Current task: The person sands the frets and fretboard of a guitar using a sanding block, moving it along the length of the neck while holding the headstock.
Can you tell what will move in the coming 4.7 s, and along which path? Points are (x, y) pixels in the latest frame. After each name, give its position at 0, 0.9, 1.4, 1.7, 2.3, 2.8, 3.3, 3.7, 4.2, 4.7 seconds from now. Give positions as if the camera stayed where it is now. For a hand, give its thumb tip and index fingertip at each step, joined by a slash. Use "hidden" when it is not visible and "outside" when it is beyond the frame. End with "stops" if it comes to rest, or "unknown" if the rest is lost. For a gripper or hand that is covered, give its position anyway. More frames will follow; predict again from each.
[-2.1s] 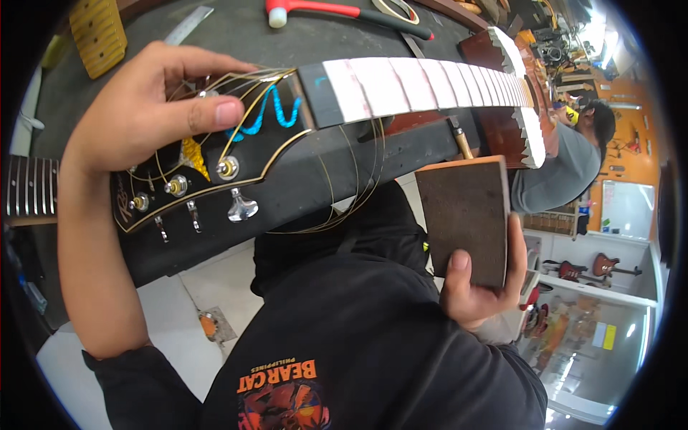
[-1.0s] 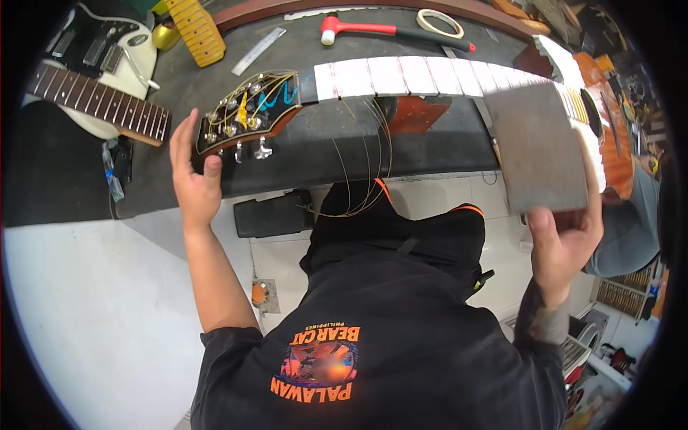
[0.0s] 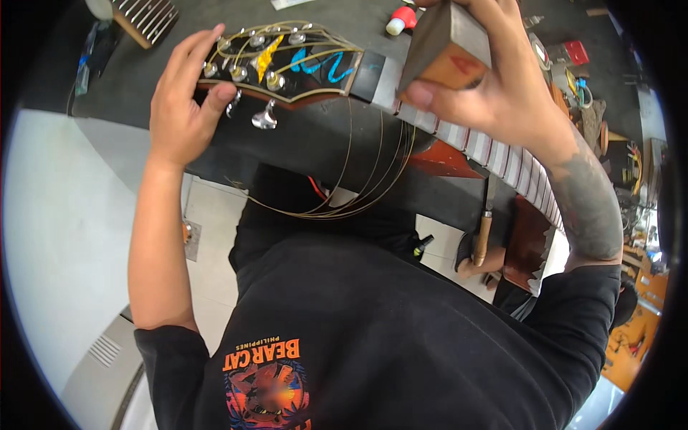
wooden sanding block with dark sandpaper: (446, 49) (440, 60) (479, 8) (509, 40) (487, 61) (433, 81) (436, 106) (454, 14) (577, 171) (450, 97)
left hand: (240, 88)/(220, 31) (246, 90)/(215, 32) (242, 87)/(219, 29) (232, 91)/(217, 33) (225, 99)/(210, 38) (226, 98)/(211, 36) (232, 94)/(216, 34) (235, 89)/(218, 31) (237, 99)/(216, 34) (248, 100)/(222, 34)
right hand: (419, 116)/(423, 12) (412, 115)/(428, 27) (457, 21)/outside (503, 47)/outside (493, 100)/(494, 5) (439, 140)/(432, 17) (430, 128)/(417, 43) (454, 35)/outside (555, 210)/(618, 140) (416, 127)/(468, 72)

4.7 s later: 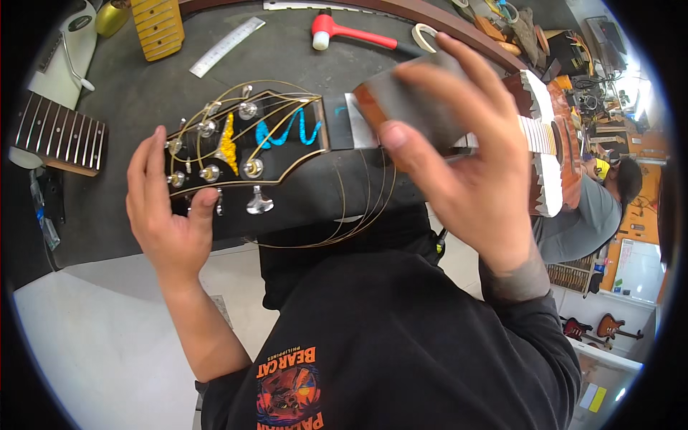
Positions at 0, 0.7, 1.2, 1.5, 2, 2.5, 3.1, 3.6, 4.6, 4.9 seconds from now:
wooden sanding block with dark sandpaper: (414, 104) (391, 97) (383, 135) (403, 122) (405, 147) (406, 113) (410, 112) (410, 160) (412, 152) (417, 167)
left hand: (222, 188)/(158, 131) (180, 216)/(152, 131) (176, 219)/(155, 151) (191, 215)/(166, 146) (192, 216)/(168, 145) (193, 208)/(168, 136) (195, 206)/(169, 134) (193, 211)/(166, 137) unknown
right hand: (394, 146)/(421, 70) (321, 164)/(351, 65) (338, 187)/(340, 93) (351, 151)/(354, 73) (362, 162)/(363, 98) (366, 127)/(372, 73) (371, 119)/(373, 67) (382, 150)/(384, 94) (379, 135)/(383, 77) (389, 146)/(391, 92)

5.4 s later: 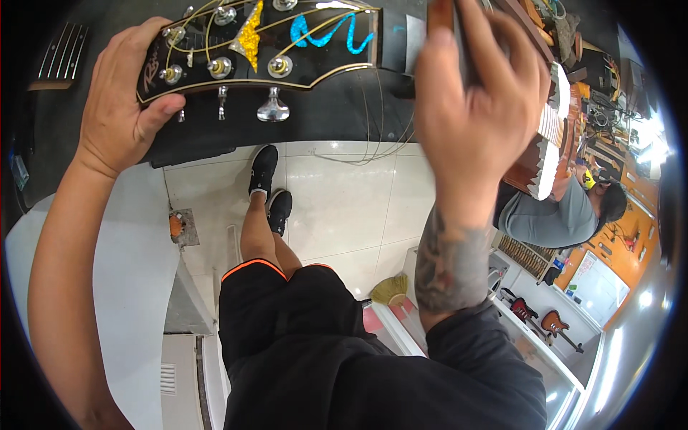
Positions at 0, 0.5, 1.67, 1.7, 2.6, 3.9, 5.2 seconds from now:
wooden sanding block with dark sandpaper: (468, 38) (463, 99) (466, 27) (467, 40) (433, 208) (463, 106) (464, 34)
left hand: (186, 104)/(165, 21) (187, 107)/(166, 23) (186, 110)/(163, 25) (186, 111)/(163, 26) (183, 110)/(161, 27) (183, 113)/(160, 32) (180, 117)/(157, 32)
right hand: (441, 44)/(461, 6) (437, 66)/(460, 23) (436, 42)/outside (436, 46)/(456, 2) (406, 211)/(426, 158) (423, 94)/(455, 48) (422, 54)/(449, 12)

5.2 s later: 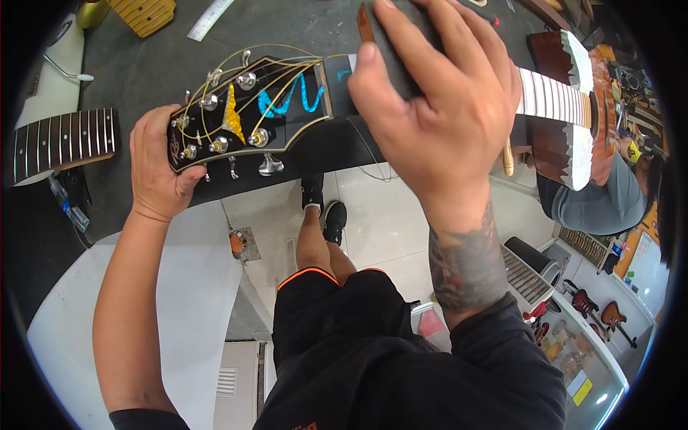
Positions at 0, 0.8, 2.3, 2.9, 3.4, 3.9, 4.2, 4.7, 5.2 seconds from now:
wooden sanding block with dark sandpaper: (421, 45) (463, 177) (420, 53) (426, 133) (414, 55) (421, 120) (419, 94) (422, 124) (401, 57)
right hand: (388, 80)/(397, 29) (412, 191)/(473, 153) (372, 100)/(396, 45) (366, 149)/(396, 104) (357, 104)/(385, 50) (360, 145)/(387, 95) (370, 134)/(388, 75) (364, 134)/(388, 79) (348, 93)/(379, 33)

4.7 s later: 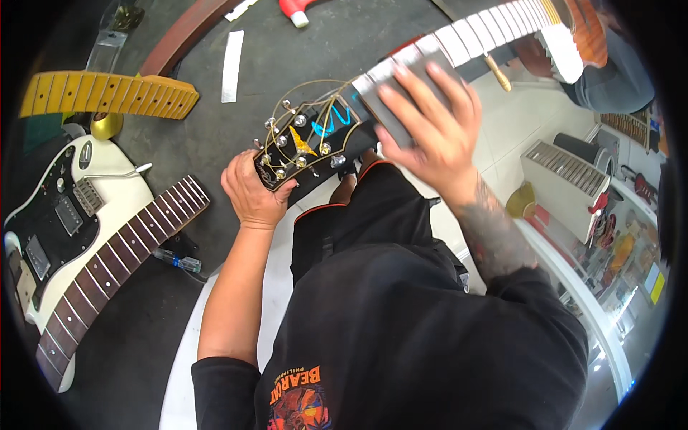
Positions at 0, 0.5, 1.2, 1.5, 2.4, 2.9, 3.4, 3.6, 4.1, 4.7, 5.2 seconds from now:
wooden sanding block with dark sandpaper: (414, 100) (381, 64) (380, 62) (409, 93) (399, 82) (430, 153) (420, 116) (398, 73) (382, 52) (432, 47) (437, 42)
left hand: (303, 185)/(255, 149) (296, 185)/(244, 150) (296, 187)/(244, 151) (297, 187)/(244, 151) (295, 188)/(242, 153) (285, 189)/(236, 154) (280, 190)/(233, 154) (281, 191)/(235, 155) (281, 190)/(238, 156) (277, 190)/(236, 156) (281, 182)/(239, 151)
right hand: (383, 119)/(380, 85) (361, 100)/(360, 61) (374, 91)/(373, 57) (387, 114)/(381, 76) (383, 118)/(379, 83) (400, 181)/(406, 157) (387, 146)/(399, 115) (363, 116)/(375, 70) (359, 116)/(369, 60) (404, 89)/(417, 43) (406, 78)/(414, 36)

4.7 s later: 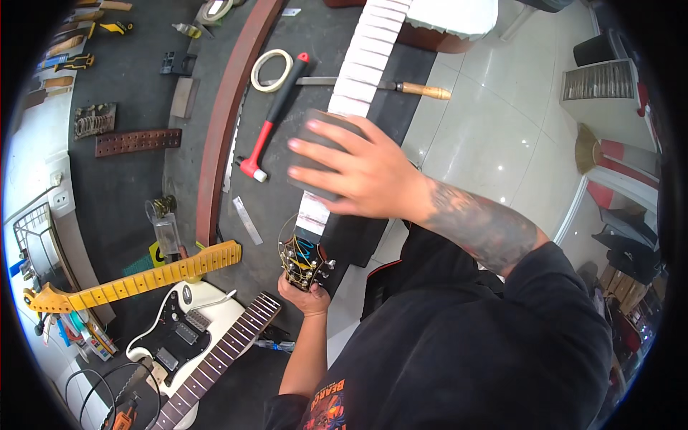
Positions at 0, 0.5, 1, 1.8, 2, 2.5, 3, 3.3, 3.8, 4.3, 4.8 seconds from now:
wooden sanding block with dark sandpaper: (328, 156) (329, 147) (369, 80) (423, 81) (412, 5) outside outside (385, 37) (345, 32) (331, 166) (311, 190)
left hand: (317, 286)/(286, 270) (319, 279)/(287, 265) (318, 275)/(282, 264) (348, 181)/(293, 163) (346, 180)/(297, 160) (373, 192)/(321, 175) (392, 187)/(343, 166) (395, 206)/(345, 190) (340, 269)/(291, 280) (332, 276)/(284, 262) (331, 263)/(294, 254)
right hand: (334, 200)/(304, 177) (333, 188)/(301, 171) (361, 127)/(331, 96) (421, 122)/(393, 84) (410, 46)/(380, 7) (402, 15)/outside (382, 6)/outside (392, 68)/(351, 44) (353, 67)/(316, 44) (336, 189)/(298, 178) (317, 211)/(282, 200)

